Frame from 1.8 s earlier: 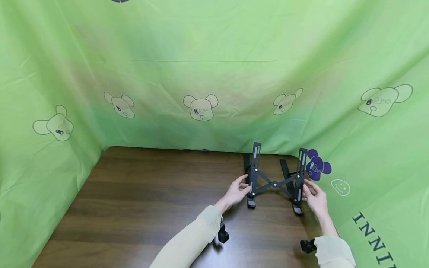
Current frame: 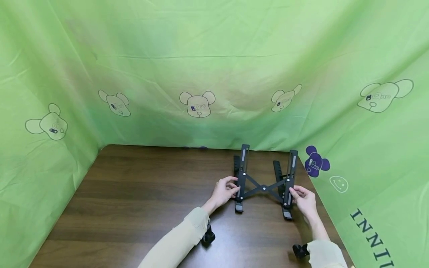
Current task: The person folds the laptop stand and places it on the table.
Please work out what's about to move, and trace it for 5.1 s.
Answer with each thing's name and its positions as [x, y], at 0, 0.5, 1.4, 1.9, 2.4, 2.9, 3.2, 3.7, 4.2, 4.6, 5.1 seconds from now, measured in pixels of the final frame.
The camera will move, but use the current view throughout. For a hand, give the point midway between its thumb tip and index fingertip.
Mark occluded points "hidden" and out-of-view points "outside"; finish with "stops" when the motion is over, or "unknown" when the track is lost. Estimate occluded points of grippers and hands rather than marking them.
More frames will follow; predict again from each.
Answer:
black folding laptop stand: [264, 188] [256, 190] [239, 190] [229, 192] [220, 192] [217, 192] [217, 193] [216, 191] stops
left hand: [251, 185] [243, 187] [225, 188] [214, 191] [205, 191] stops
right hand: [299, 189] [292, 191] [274, 191] [265, 192] [256, 192] [253, 193] [253, 193] [252, 192] [251, 192] stops

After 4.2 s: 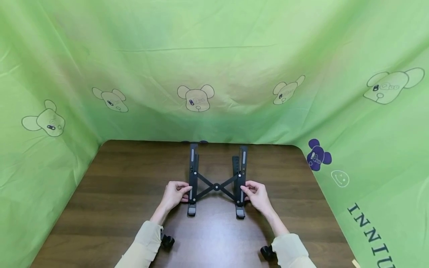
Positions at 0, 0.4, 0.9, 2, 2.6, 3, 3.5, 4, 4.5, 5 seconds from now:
black folding laptop stand: [217, 187] [215, 185] [215, 185] [215, 184] [213, 183] [213, 182] [212, 182] [210, 180] [208, 178] [206, 176]
right hand: [252, 188] [250, 188] [250, 188] [248, 188] [245, 188] [244, 187] [242, 188] [239, 188] [234, 186] [230, 185]

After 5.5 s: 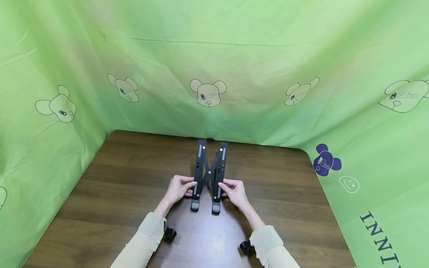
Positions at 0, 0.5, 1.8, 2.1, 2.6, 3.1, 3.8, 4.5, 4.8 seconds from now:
right hand: [230, 183] [226, 182] [223, 182] [221, 182] [219, 181] [217, 179] [217, 180] [230, 154] [228, 145]

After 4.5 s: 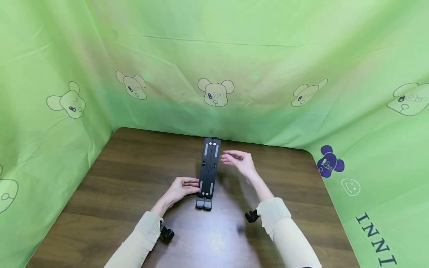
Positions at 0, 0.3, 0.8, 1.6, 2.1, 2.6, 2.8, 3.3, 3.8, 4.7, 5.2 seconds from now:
left hand: [211, 185] [211, 186] [211, 186] [210, 182] [209, 179] [208, 176] [208, 175] [208, 174] [205, 171] [194, 181] [196, 185]
right hand: [236, 154] [234, 145] [229, 147] [233, 146] [235, 146] [237, 148] [237, 149] [239, 150] [239, 151] [243, 146] [240, 145]

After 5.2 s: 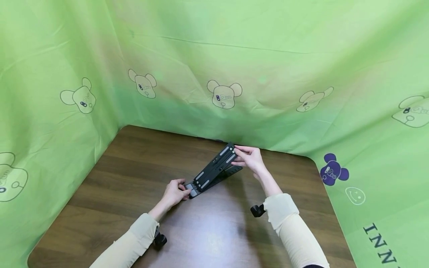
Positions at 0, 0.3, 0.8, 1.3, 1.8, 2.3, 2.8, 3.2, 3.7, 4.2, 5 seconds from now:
left hand: [200, 186] [200, 187] [198, 184] [197, 180] [197, 176] [197, 173] [197, 170] [198, 168] [197, 166] [204, 174] [208, 181]
right hand: [245, 148] [246, 149] [248, 151] [249, 153] [250, 155] [250, 157] [250, 160] [249, 161] [254, 162] [253, 177] [250, 185]

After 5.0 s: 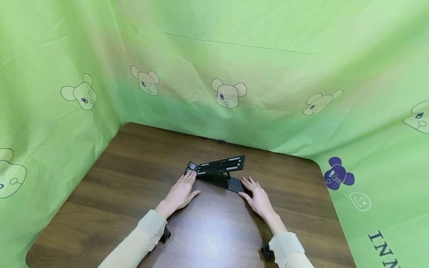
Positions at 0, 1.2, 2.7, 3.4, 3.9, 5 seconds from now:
left hand: [209, 182] [211, 176] [217, 169] [217, 181] [225, 185] [227, 186]
right hand: [252, 186] [251, 191] [244, 203] [246, 200] [243, 200] [237, 205]

